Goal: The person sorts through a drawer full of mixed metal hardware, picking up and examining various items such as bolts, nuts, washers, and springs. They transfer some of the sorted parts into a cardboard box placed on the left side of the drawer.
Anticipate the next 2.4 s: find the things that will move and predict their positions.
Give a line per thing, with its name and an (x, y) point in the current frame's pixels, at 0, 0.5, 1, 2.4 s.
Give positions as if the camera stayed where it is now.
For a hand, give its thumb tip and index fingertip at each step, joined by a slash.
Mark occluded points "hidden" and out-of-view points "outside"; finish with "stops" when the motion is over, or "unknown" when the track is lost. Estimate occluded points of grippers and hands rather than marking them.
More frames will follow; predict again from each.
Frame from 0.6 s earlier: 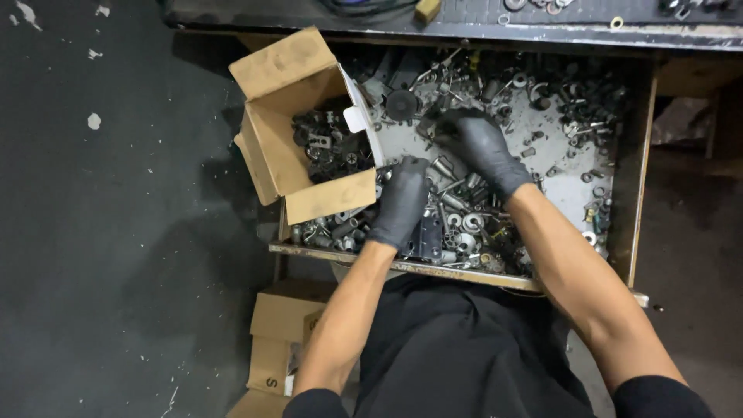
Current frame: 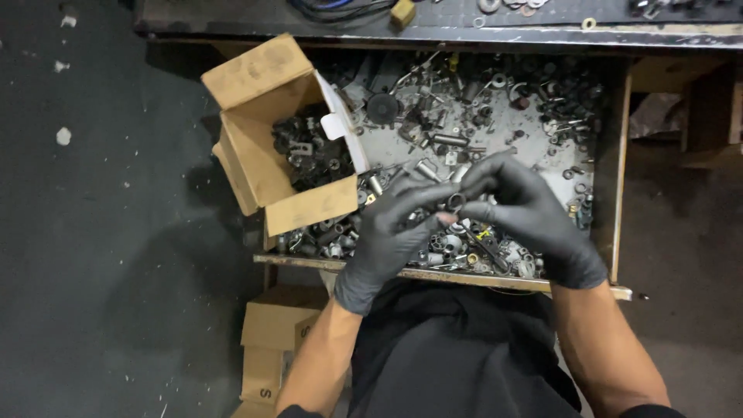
left hand: (455, 217)/(453, 183) (485, 231)/(493, 197) (447, 207)/(442, 185) (426, 228)/(430, 207)
right hand: (461, 214)/(464, 181) (667, 83)/(696, 73) (685, 9)/(680, 7) (458, 138)/(458, 132)

